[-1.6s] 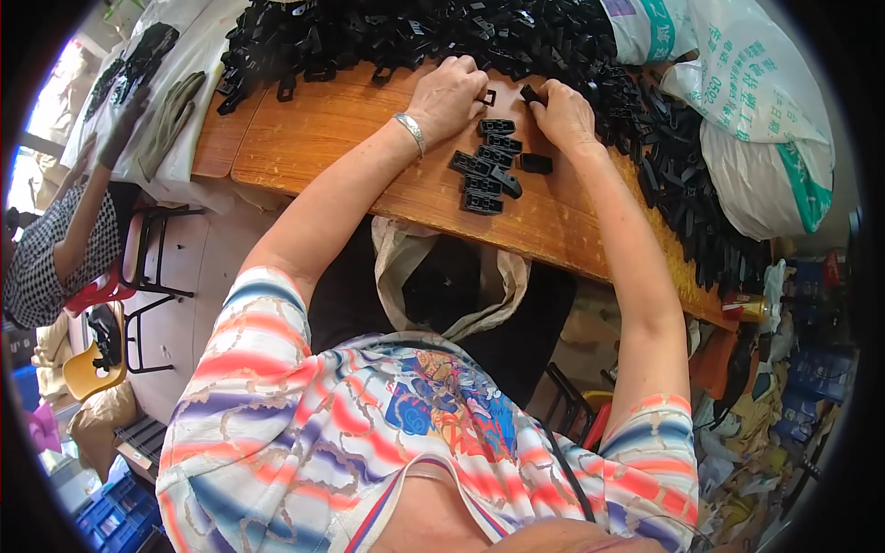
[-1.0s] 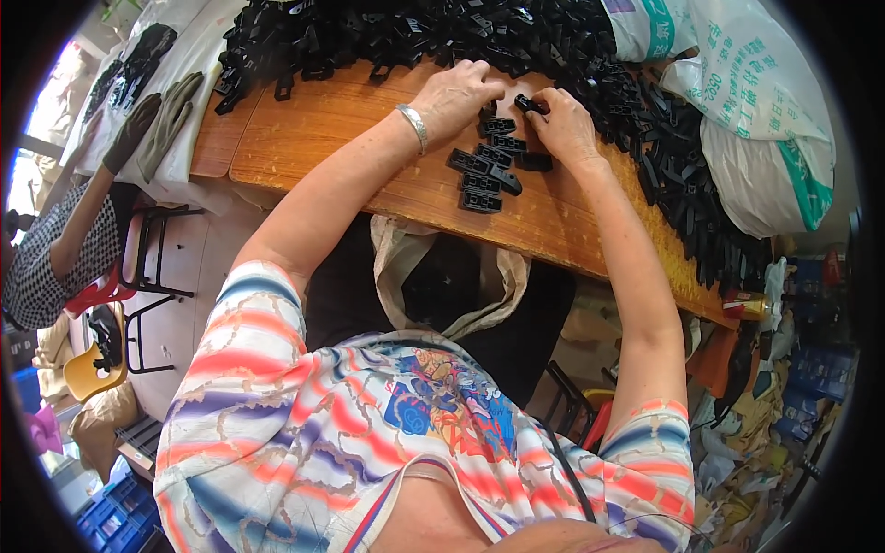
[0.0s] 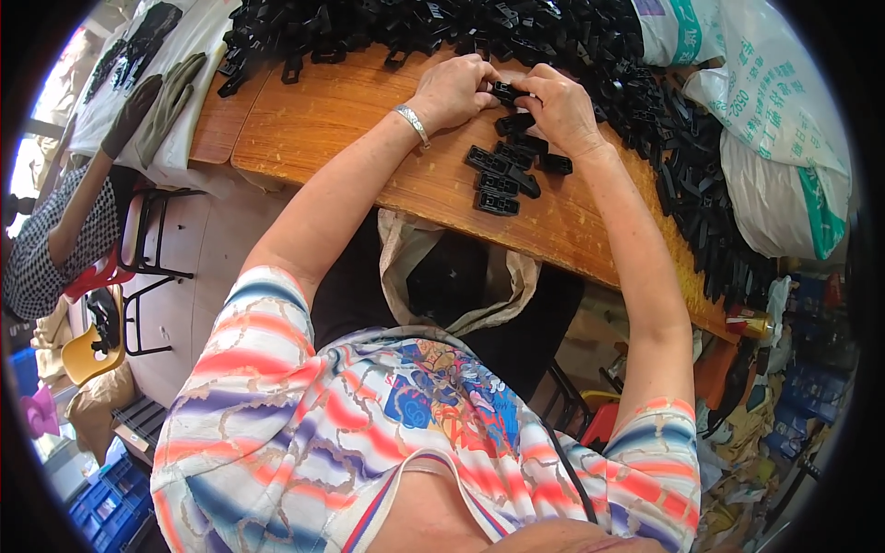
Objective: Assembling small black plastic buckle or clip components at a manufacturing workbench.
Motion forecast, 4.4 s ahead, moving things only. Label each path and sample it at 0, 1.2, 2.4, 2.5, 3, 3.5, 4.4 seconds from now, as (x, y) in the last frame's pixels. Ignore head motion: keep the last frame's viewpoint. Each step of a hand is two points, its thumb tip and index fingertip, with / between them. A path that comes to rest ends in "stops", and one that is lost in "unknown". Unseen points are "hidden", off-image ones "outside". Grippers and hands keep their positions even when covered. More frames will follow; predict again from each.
black plastic buckle frame: hidden hidden (482, 99) (482, 93) (494, 126) hidden hidden
black plastic buckle insert: hidden (588, 105) (496, 104) (493, 100) hidden hidden hidden
bunch of assembled black buckles: (503, 170) (503, 170) (503, 170) (503, 170) (503, 170) (481, 190) (469, 192)
left hand: (493, 97)/(492, 80) (495, 110)/(493, 99) (487, 111)/(481, 93) (486, 108)/(481, 91) (489, 126)/(482, 116) (472, 52)/(457, 32) (474, 107)/(469, 98)
right hand: (520, 98)/(516, 81) (589, 109)/(593, 97) (506, 107)/(506, 102) (504, 106)/(501, 99) (514, 132)/(512, 122) (489, 157)/(509, 135) (535, 90)/(536, 77)

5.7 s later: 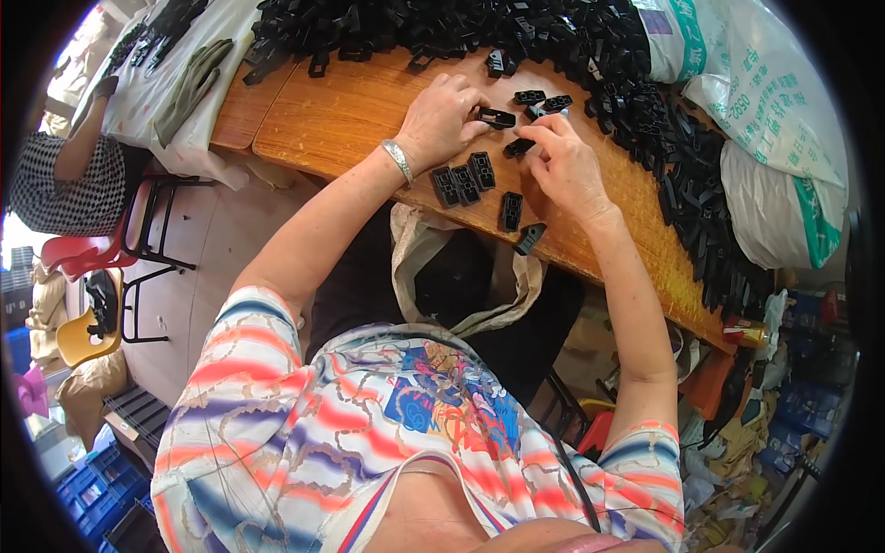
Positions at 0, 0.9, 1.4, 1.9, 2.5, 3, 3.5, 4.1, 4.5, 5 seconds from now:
black plastic buckle frame: (496, 119) (488, 122) (499, 186) stops
black plastic buckle frame: (498, 64) (498, 64) (508, 68) (502, 95) (506, 120) (498, 120) (496, 120) (513, 162) stops
black plastic buckle insert: hidden hidden hidden (559, 117) (531, 159) (515, 116) hidden hidden hidden hidden
black plastic buckle insert: hidden hidden hidden hidden hidden hidden hidden (522, 101) (545, 123) (546, 127)
left hand: (484, 125)/(482, 103) (480, 124)/(483, 110) (492, 69)/(502, 64) (493, 104)/(488, 94) (492, 123)/(492, 103) (491, 124)/(489, 107) (489, 123)/(489, 107) (491, 62)/(500, 53) (454, 73)/(470, 59) (516, 106)/(526, 82)
right hand: (531, 151)/(526, 133) (506, 132)/(495, 116) (544, 116)/(537, 103) (524, 139)/(547, 142) (547, 156)/(532, 140) (515, 122)/(514, 105) (507, 133)/(507, 110) (533, 102)/(531, 93) (544, 128)/(551, 117) (545, 131)/(550, 117)

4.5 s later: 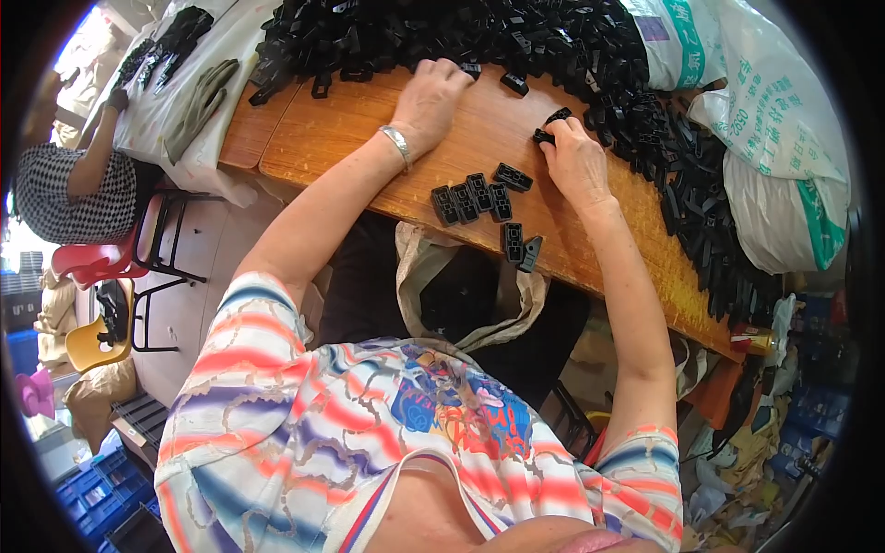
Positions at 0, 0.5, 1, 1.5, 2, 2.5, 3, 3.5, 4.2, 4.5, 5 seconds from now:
black plastic buckle frame: hidden (525, 118) (536, 120) (506, 133) (502, 128) (499, 156) (514, 162) (514, 162) hidden hidden hidden
black plastic buckle insert: (543, 137) (545, 141) (545, 161) (543, 142) (520, 130) hidden hidden hidden hidden hidden hidden
black plastic buckle frame: hidden (469, 71) (469, 71) (469, 71) (469, 71) (469, 71) (477, 86) (497, 116) (488, 112) (488, 115) (489, 135)
black plastic buckle insert: hidden (556, 117) (556, 117) (556, 117) (556, 117) (556, 117) (554, 119) (532, 133) (506, 112) (505, 117) hidden
left hand: (453, 90)/(468, 75) (515, 120)/(523, 97) (544, 129)/(530, 116) (502, 138)/(514, 109) (498, 140)/(496, 121) (479, 134)/(492, 118) (477, 78)/(466, 63) (503, 109)/(501, 92) (483, 127)/(481, 108) (485, 128)/(483, 104) (480, 142)/(482, 127)
right hand: (544, 142)/(550, 130) (544, 145)/(549, 130) (543, 166)/(546, 152) (544, 151)/(546, 135) (520, 131)/(516, 117) (516, 157)/(509, 147) (564, 120)/(561, 108) (535, 139)/(542, 126) (506, 120)/(510, 103) (503, 122)/(504, 106) (508, 141)/(504, 137)

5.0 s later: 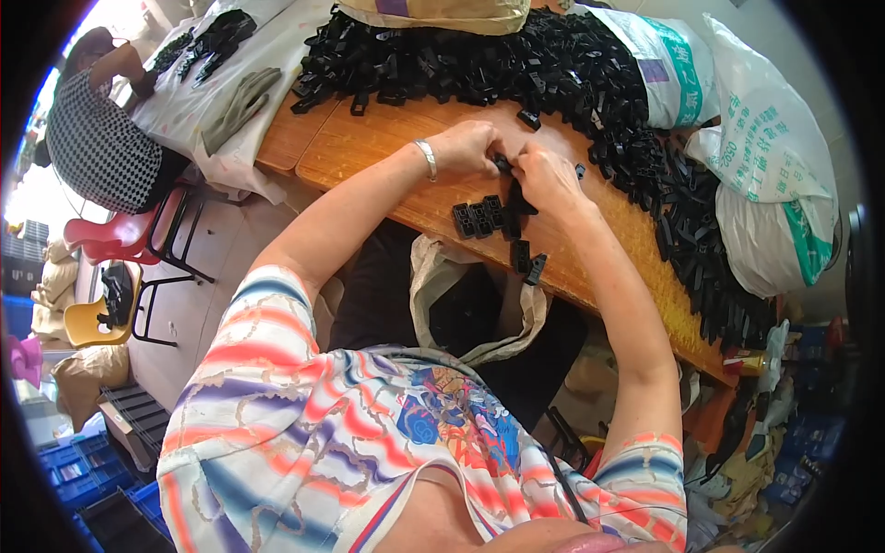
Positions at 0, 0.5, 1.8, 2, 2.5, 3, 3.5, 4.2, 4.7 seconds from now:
black plastic buckle frame: (502, 163) (516, 190) (516, 190) (516, 190) (516, 190) hidden hidden hidden hidden
black plastic buckle frame: hidden (482, 90) (512, 158) (506, 157) (503, 156) (506, 179) (520, 187) stops
black plastic buckle insert: (528, 120) (526, 115) (551, 157) (525, 150) (518, 153) hidden hidden hidden hidden
black plastic buckle frame: hidden hidden hidden hidden hidden hidden (498, 135) (515, 150) (510, 151)
black plastic buckle insert: hidden hidden hidden hidden hidden hidden (576, 169) (545, 172) (526, 155)
left hand: (493, 169)/(495, 156) (483, 98)/(473, 84) (501, 161)/(498, 145) (499, 161)/(495, 145) (497, 162)/(495, 147) (492, 175)/(496, 159) (489, 130)/(486, 122) (507, 156)/(505, 141) (503, 158)/(503, 144)
right hand: (519, 170)/(515, 165) (528, 122)/(528, 108) (553, 162)/(559, 148) (528, 156)/(529, 144) (520, 159)/(519, 147) (526, 176)/(520, 169) (567, 169)/(580, 161) (551, 183)/(554, 169) (529, 159)/(531, 152)

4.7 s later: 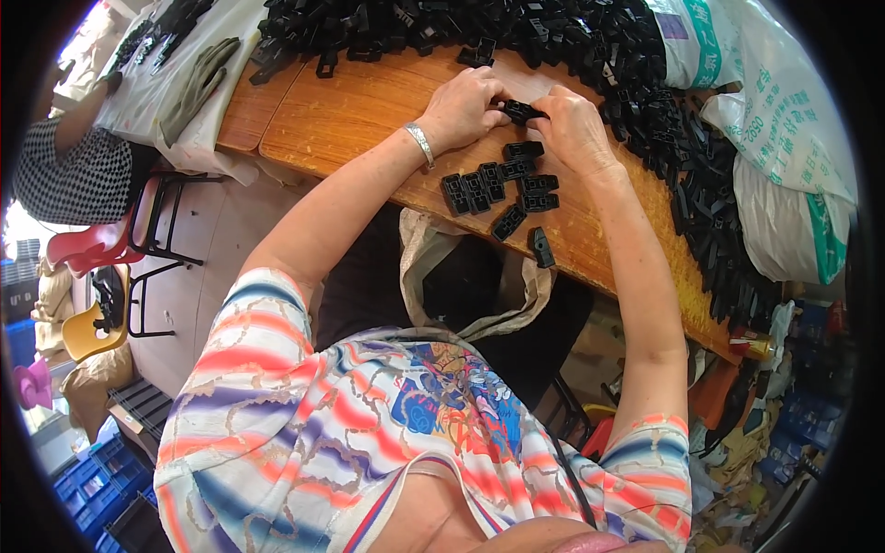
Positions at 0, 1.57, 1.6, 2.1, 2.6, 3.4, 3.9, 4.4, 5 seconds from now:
black plastic buckle frame: (512, 109) (538, 147) (538, 147) (538, 147) (538, 147) (538, 147) hidden hidden hidden
black plastic buckle frame: hidden (506, 74) (512, 82) (532, 117) (523, 109) (524, 111) (525, 123) hidden hidden
black plastic buckle insert: hidden (603, 126) (599, 128) (560, 118) (542, 111) (543, 115) hidden hidden hidden
bunch of assembled black buckles: (503, 191) (503, 191) (503, 191) (503, 191) (503, 191) (503, 191) (503, 191) (522, 198) hidden
left hand: (502, 116)/(503, 100) (489, 65)/(502, 58) (494, 73)/(506, 64) (523, 120)/(523, 103) (519, 121)/(518, 105) (522, 121)/(521, 103) (528, 112)/(519, 107) (522, 159)/(528, 141) (446, 260)/(458, 256)
right hand: (533, 118)/(535, 110) (599, 127)/(609, 114) (597, 125)/(608, 113) (560, 127)/(569, 119) (540, 118)/(544, 105) (542, 119)/(543, 105) (540, 131)/(534, 115) (542, 153)/(536, 141) (506, 278)/(504, 271)

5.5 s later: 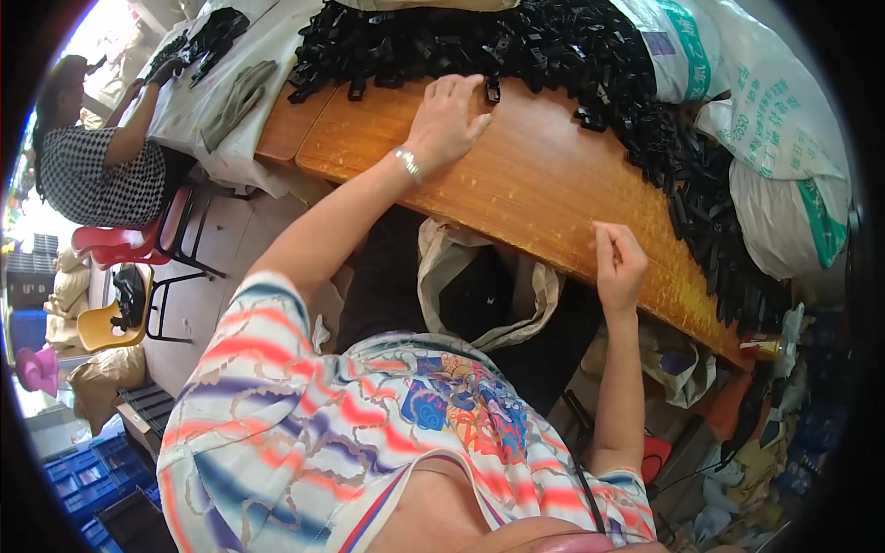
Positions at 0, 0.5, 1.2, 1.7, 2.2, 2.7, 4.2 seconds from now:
left hand: (486, 115)/(485, 78) (507, 108)/(510, 84) (532, 108)/(533, 90) (521, 110)/(520, 106) (526, 113)/(523, 104) (555, 127)/(559, 115) (533, 231)/(547, 199)
right hand: (600, 232)/(596, 228) (603, 217)/(599, 214) (602, 217)/(599, 213) (564, 80)/(560, 65) (577, 114)/(568, 90) (614, 163)/(615, 142) (585, 234)/(583, 218)

